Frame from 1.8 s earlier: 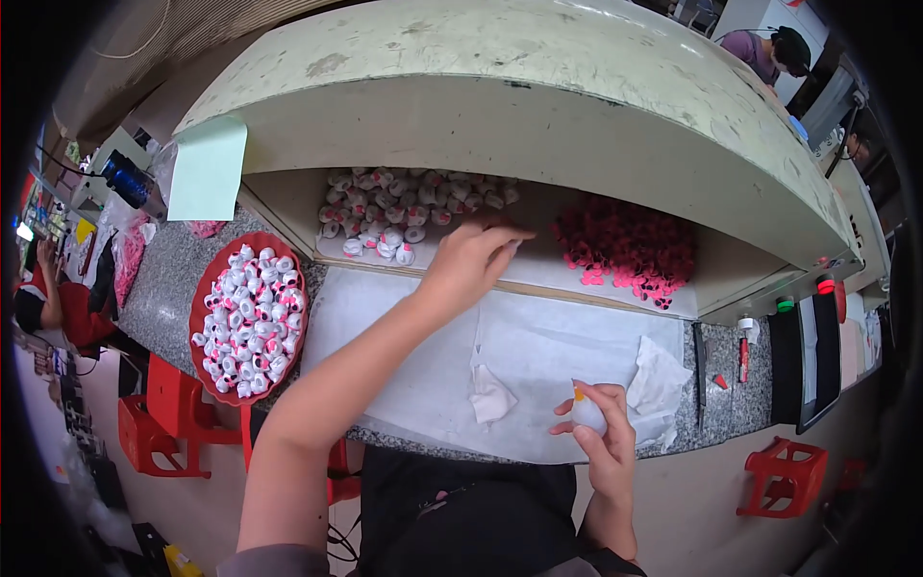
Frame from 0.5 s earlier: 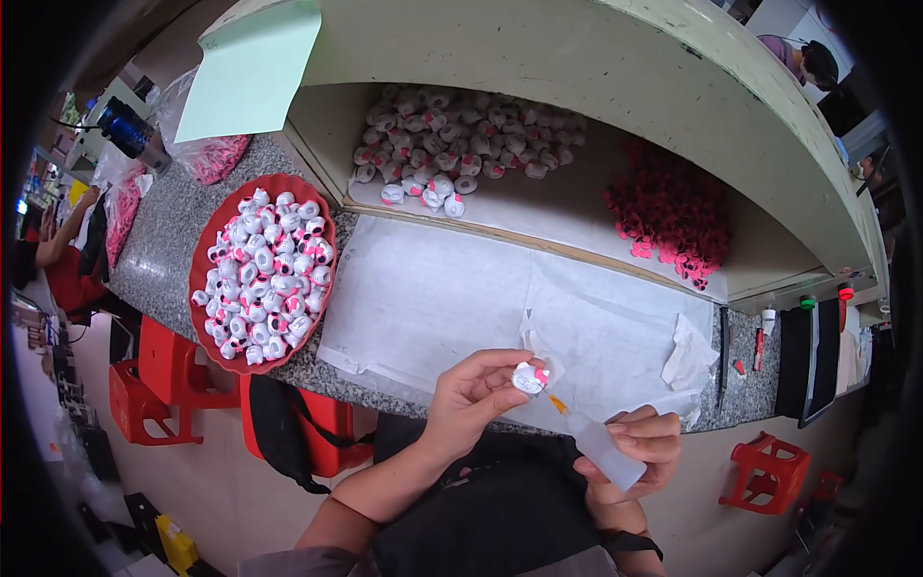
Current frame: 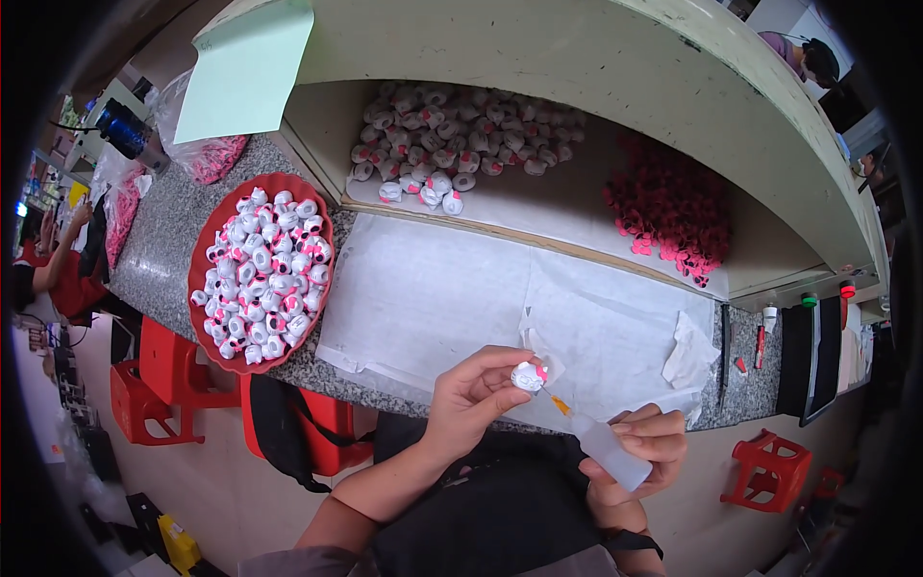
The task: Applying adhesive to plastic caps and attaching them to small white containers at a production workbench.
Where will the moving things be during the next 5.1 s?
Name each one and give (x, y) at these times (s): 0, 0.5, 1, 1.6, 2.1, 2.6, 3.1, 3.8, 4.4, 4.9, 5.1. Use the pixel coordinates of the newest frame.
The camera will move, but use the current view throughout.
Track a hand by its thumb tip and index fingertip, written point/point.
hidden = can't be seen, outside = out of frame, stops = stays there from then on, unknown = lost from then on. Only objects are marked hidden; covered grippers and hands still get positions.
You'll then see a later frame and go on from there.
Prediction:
translucent glue bottle with orange nozzle: (611, 453) (593, 451) (628, 374) (609, 215) (634, 306) (598, 389) (596, 385) (591, 406) (591, 404) (584, 403) (556, 389)
small white cat-head container: (528, 376) (526, 379) (499, 349) (517, 337) (519, 346) (526, 360) (533, 371) (539, 396) (545, 405) (536, 400) (484, 370)
small pink plastic cap: hidden hidden hidden hidden (582, 304) (536, 384) (530, 382) (543, 405) (544, 413) (537, 408) (480, 376)
left hand: (523, 395)/(526, 355) (525, 399)/(532, 362) (502, 369)/(496, 332) (516, 358)/(514, 317) (517, 369)/(514, 326) (519, 380)/(525, 350) (524, 391)/(531, 366) (529, 409)/(538, 386) (531, 424)/(544, 395) (521, 408)/(530, 389) (459, 375)/(465, 355)
right hand: (564, 469)/(623, 442) (549, 468)/(606, 442) (606, 375)/(637, 356) (613, 216)/(608, 202) (587, 313)/(592, 303) (548, 390)/(560, 377) (548, 388)/(576, 365) (537, 410)/(551, 392) (541, 420)/(557, 391) (530, 420)/(542, 389) (514, 396)/(522, 354)

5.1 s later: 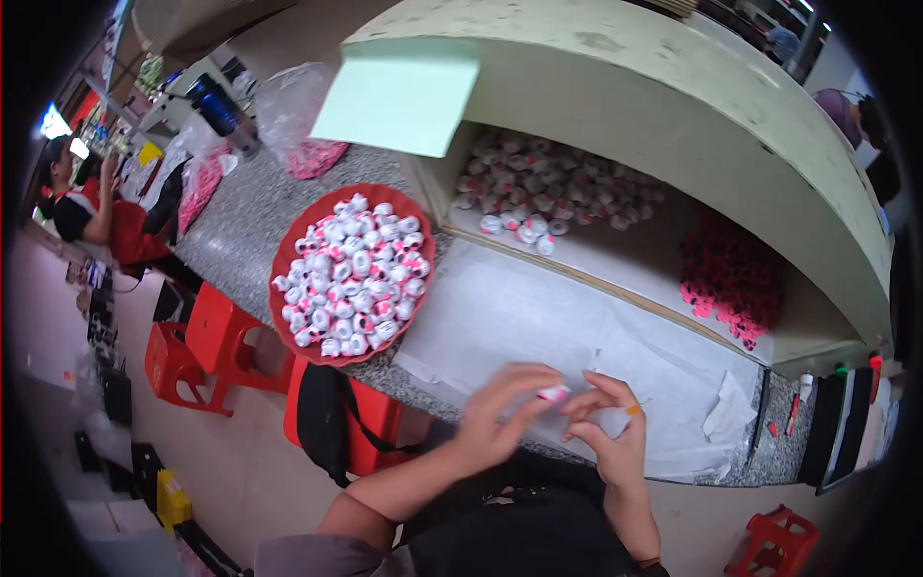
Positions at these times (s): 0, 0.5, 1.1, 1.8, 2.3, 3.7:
translucent glue bottle with orange nozzle: (611, 420) (674, 417) (702, 321) (763, 424) (757, 437) (751, 307)
pile of pink plastic caps: (731, 278) (731, 278) (736, 308) (707, 312) (658, 273) (692, 287)
left hand: (530, 395)/(540, 378) (681, 274)/(689, 242) (701, 233)/(694, 212) (760, 336)/(765, 314) (753, 302)/(756, 275) (711, 281)/(710, 251)
right hand: (574, 421)/(587, 384) (643, 414)/(651, 387) (685, 324)/(689, 292) (745, 408)/(754, 397) (738, 420)/(746, 410) (733, 303)/(735, 288)

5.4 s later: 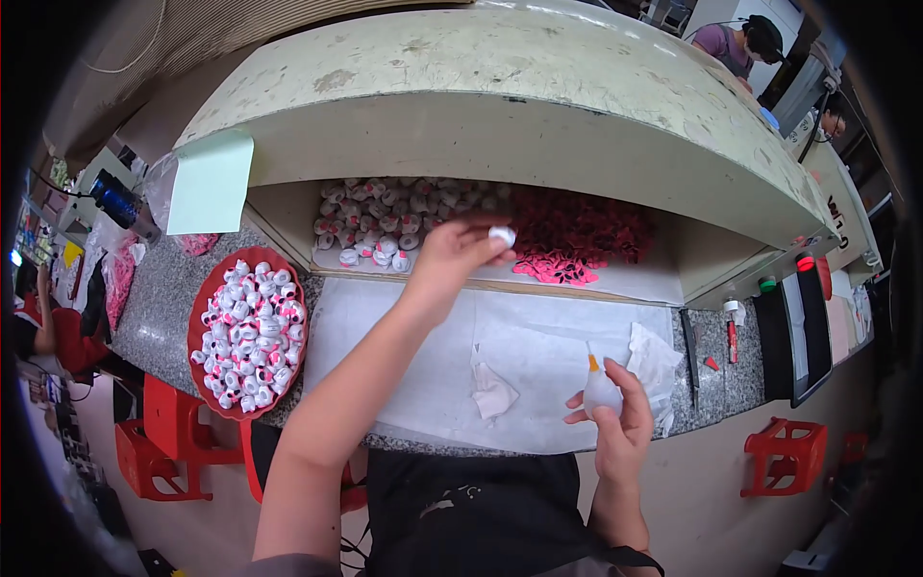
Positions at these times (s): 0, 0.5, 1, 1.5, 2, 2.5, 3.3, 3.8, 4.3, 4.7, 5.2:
translucent glue bottle with orange nozzle: (601, 394) (553, 452) (540, 457) (543, 457) (547, 457) (534, 459) (540, 280) (544, 374) (539, 408) (526, 411) (522, 420)
small white cat-head container: (500, 237) (469, 393) (472, 399) (473, 399) (474, 399) (458, 390) (434, 376) (453, 380) (479, 397) (475, 406) (481, 416)
small pink plastic cap: hidden hidden hidden hidden hidden hidden hidden (506, 364) (483, 409) (475, 416) (479, 425)
left hand: (499, 243)/(505, 227) (465, 411)/(462, 376) (471, 418)/(467, 382) unknown
right hand: (593, 410)/(601, 377) (521, 467)/(567, 439) (503, 475)/(552, 447) (505, 472)/(552, 447) (509, 473)/(555, 446) (499, 473)/(542, 447) (534, 289)/(538, 269) (511, 373)/(513, 364) (495, 412)/(510, 404) (487, 422)/(499, 394) (481, 431)/(487, 407)

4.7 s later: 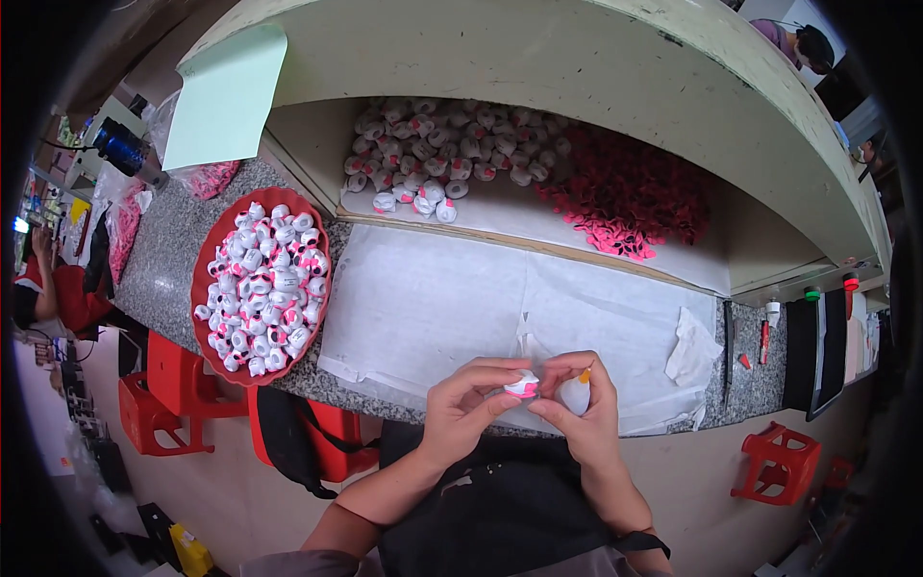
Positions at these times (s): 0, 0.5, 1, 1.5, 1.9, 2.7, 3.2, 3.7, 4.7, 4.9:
translucent glue bottle with orange nozzle: (575, 394) (572, 403) (575, 422) (566, 408) (558, 397) (553, 397) (551, 388) (565, 393) (567, 410) (561, 407)
small white cat-head container: (522, 384) (528, 396) (530, 411) (521, 405) (513, 395) (509, 388) (507, 381) (523, 389) (520, 401) (515, 399)
small pink plastic cap: (521, 395) (525, 406) (530, 420) (520, 414) (515, 404) (506, 398) (505, 391) (520, 399) hidden hidden
left hand: (515, 402)/(516, 378) (517, 410)/(521, 389) (518, 421)/(523, 401) (512, 417)/(517, 400) (501, 410)/(509, 383) (498, 405)/(505, 375) (493, 396)/(499, 366) (508, 407)/(514, 377) (503, 418)/(514, 395) (501, 414)/(511, 393)
right hand: (532, 402)/(548, 373) (525, 413)/(535, 386) (526, 422)/(538, 399) (520, 425)/(533, 397) (512, 411)/(524, 388) (513, 403)/(516, 378) (513, 397)/(515, 372) (519, 410)/(529, 376) (521, 418)/(541, 392) (518, 417)/(536, 391)

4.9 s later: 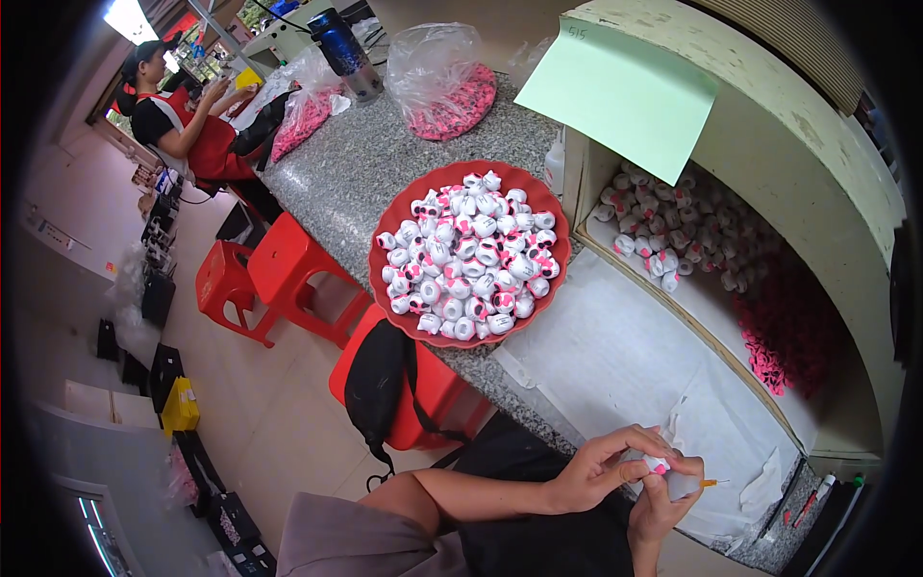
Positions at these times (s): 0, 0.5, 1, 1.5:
translucent glue bottle with orange nozzle: (681, 485) (679, 476) (669, 464) (703, 474)
small white cat-head container: (656, 463) (654, 451) (644, 441) hidden
left hand: (644, 471)/(661, 457) (644, 456)/(662, 440) (628, 445)/(650, 426) (503, 245)/(519, 226)
right hand: (648, 479)/(666, 463) (647, 464)/(666, 452) (631, 459)/(652, 436) (679, 464)/(694, 440)

